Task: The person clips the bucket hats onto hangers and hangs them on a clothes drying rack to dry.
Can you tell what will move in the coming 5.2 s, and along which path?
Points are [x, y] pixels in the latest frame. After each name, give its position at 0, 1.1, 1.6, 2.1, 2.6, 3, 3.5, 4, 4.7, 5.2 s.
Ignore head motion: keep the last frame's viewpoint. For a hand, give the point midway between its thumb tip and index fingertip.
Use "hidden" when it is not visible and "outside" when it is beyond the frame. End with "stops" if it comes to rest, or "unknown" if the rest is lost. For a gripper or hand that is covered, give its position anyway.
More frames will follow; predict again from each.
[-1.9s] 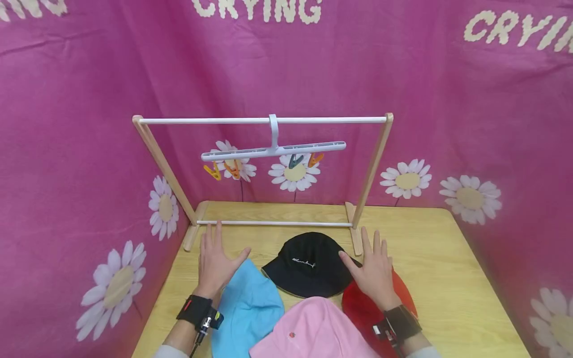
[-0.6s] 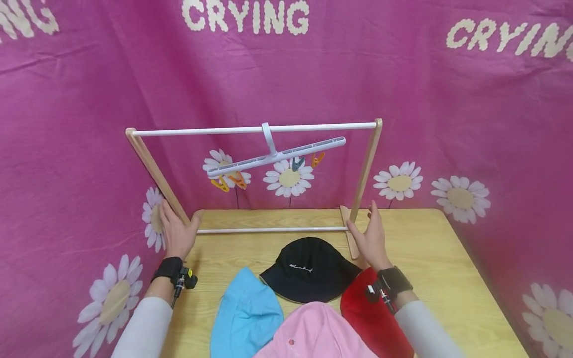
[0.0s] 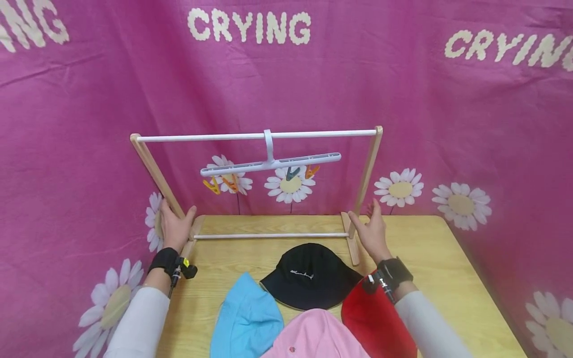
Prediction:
wooden drying rack with white rails: [256, 135] [257, 137] [258, 137] [260, 137] [267, 137] [273, 137] [282, 135] [289, 133] [303, 133] [309, 134]
left hand: [187, 200] [185, 196] [181, 199] [184, 199] [188, 199] [191, 199] [199, 199] [204, 197] [215, 197] [217, 196]
right hand: [362, 204] [356, 196] [357, 200] [359, 203] [364, 202] [369, 202] [376, 203] [382, 202] [392, 203] [395, 202]

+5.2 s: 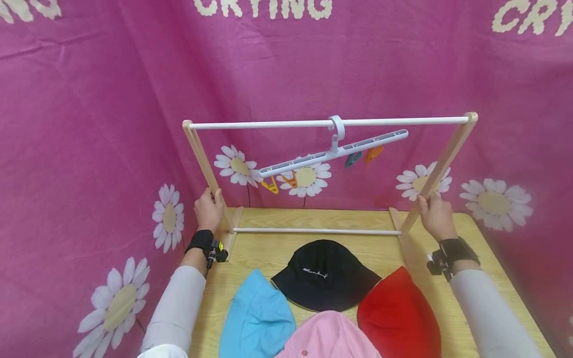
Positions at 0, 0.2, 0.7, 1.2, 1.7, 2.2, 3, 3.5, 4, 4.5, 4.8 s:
wooden drying rack with white rails: [326, 123] [330, 124] [337, 125] [343, 125] [349, 127] stops
left hand: [226, 191] [228, 192] [233, 192] [236, 192] [239, 194] [241, 194] [242, 195] [244, 196] [267, 201] [289, 202] [295, 201]
right hand: [420, 200] [423, 201] [428, 203] [433, 205] [439, 207] [442, 209] [440, 206] [441, 214] [415, 230] [384, 250] [377, 260]

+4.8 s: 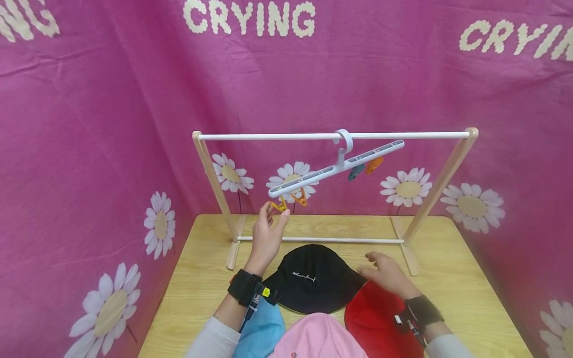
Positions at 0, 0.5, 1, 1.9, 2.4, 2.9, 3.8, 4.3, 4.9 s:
right hand: [362, 260] [360, 269] [357, 280] [354, 272] [353, 261] [358, 258] [356, 258] [355, 258] [353, 263]

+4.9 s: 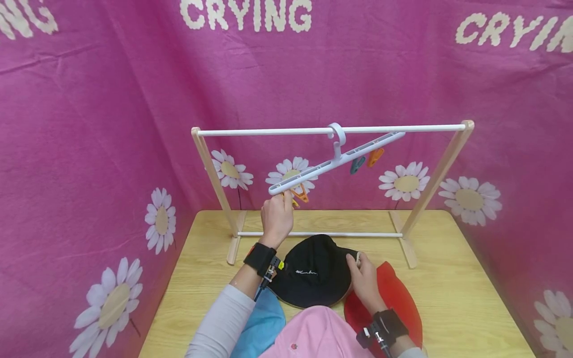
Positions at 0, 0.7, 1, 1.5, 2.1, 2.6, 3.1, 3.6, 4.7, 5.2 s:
pale blue hanger with colored clips: [338, 160] [337, 161] [338, 161] [339, 162] [342, 163] [345, 163] stops
black bucket hat: [313, 271] [306, 265] [304, 264] [301, 261] [297, 257] [294, 255] [292, 249] [290, 246] stops
right hand: [351, 256] [339, 248] [334, 244] [327, 239] [320, 231] [317, 223] [312, 216] [307, 213] stops

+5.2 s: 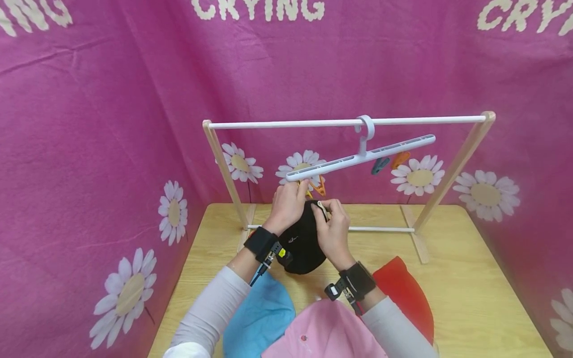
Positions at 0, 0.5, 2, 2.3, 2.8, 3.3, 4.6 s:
pale blue hanger with colored clips: [362, 157] [362, 158] [365, 156] [365, 156] [370, 153] [372, 154] [386, 145]
black bucket hat: [303, 239] [305, 239] [307, 232] [307, 230] [306, 230] [309, 229] [312, 231]
right hand: [318, 203] [323, 203] [319, 198] [318, 197] [315, 195] [315, 198] [335, 213]

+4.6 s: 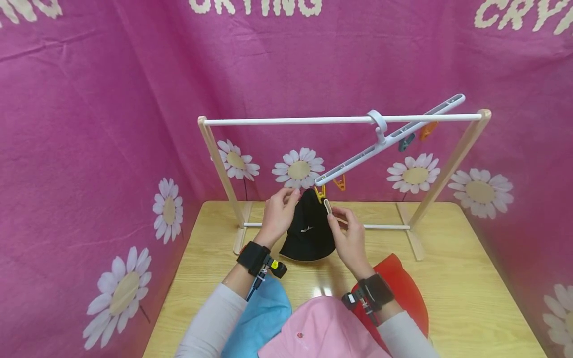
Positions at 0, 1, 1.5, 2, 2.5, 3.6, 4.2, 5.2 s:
left hand: [302, 190] [261, 240] [238, 257] [235, 265] [239, 277] [245, 279] stops
right hand: [332, 211] [350, 183] [347, 179] [348, 174] [343, 177] [344, 180] [339, 177] [337, 181]

